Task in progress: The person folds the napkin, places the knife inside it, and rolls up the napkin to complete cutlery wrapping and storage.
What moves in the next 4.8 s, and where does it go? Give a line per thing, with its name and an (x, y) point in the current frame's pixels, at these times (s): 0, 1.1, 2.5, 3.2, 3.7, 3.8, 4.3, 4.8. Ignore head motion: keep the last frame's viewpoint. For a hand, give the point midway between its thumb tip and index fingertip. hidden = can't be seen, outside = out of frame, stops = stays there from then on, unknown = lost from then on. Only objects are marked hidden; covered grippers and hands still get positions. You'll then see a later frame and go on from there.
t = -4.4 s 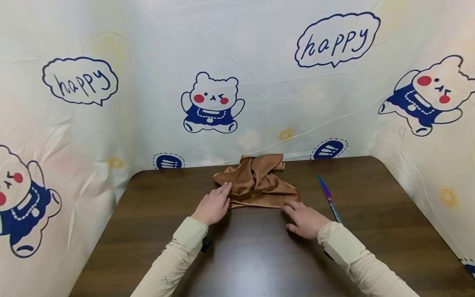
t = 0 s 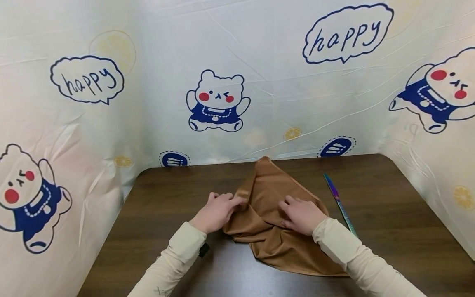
right hand: (275, 217) (277, 213) (284, 216) (302, 203) (301, 194) (304, 189) (296, 210) (288, 228)

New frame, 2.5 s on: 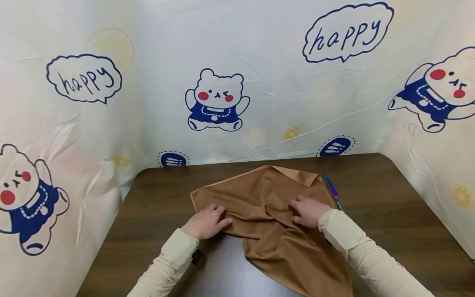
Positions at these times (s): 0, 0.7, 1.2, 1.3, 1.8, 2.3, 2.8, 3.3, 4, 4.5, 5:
brown cloth napkin: (276, 221) (272, 224) (271, 223) (272, 221) (271, 223) (271, 223) (268, 218) stops
left hand: (221, 215) (220, 216) (219, 218) (219, 218) (216, 221) (231, 227) (222, 219) (215, 219) (211, 225) (208, 224) (198, 215)
right hand: (284, 216) (302, 202) (301, 193) (304, 189) (296, 210) (288, 227) (291, 220) (294, 216) (266, 239) (265, 252) (282, 257)

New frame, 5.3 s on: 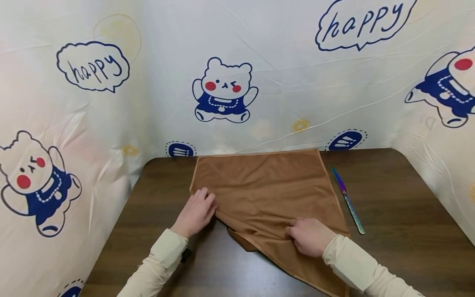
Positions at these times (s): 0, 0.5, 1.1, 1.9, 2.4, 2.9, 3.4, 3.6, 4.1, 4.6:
brown cloth napkin: (273, 210) (273, 210) (272, 212) (268, 219) (268, 222) (268, 225) stops
left hand: (209, 207) (222, 236) (213, 239) (220, 290) (210, 258) (212, 244) (209, 245) (209, 244) (214, 230) (214, 232)
right hand: (287, 240) (290, 231) (294, 221) (294, 221) (292, 228) (309, 260) (325, 275) (319, 268) (303, 229) (303, 227)

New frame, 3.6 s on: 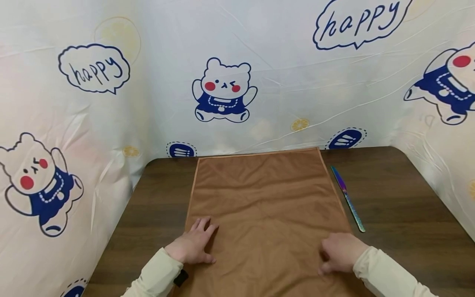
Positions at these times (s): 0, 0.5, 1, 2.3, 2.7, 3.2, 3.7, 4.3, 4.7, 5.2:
left hand: (210, 243) (215, 229) (215, 231) (216, 221) (213, 231) (202, 257) (188, 287) (183, 294) outside outside
right hand: (319, 266) (303, 228) (303, 226) (304, 222) (304, 225) (305, 239) (314, 248) (318, 253) (318, 261) (320, 266)

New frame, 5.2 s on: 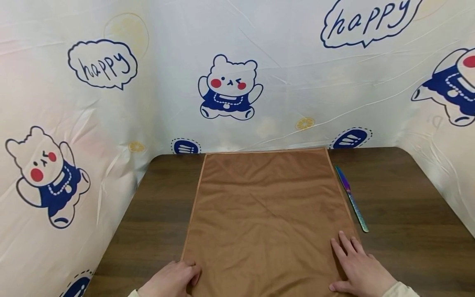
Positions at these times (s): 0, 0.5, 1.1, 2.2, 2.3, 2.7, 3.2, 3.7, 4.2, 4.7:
left hand: (190, 295) outside outside (178, 296) (176, 296) (172, 287) (179, 269) (191, 262) (201, 249) (209, 239)

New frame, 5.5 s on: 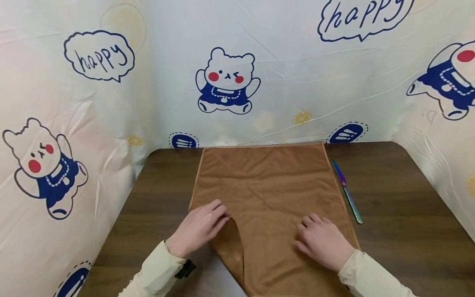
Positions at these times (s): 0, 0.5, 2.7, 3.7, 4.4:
brown cloth napkin: (270, 218) (271, 219) (279, 212) (287, 207) (289, 206)
left hand: (222, 220) (227, 220) (230, 243) (248, 232) (250, 229)
right hand: (292, 240) (251, 231) (265, 194) (290, 172) (298, 169)

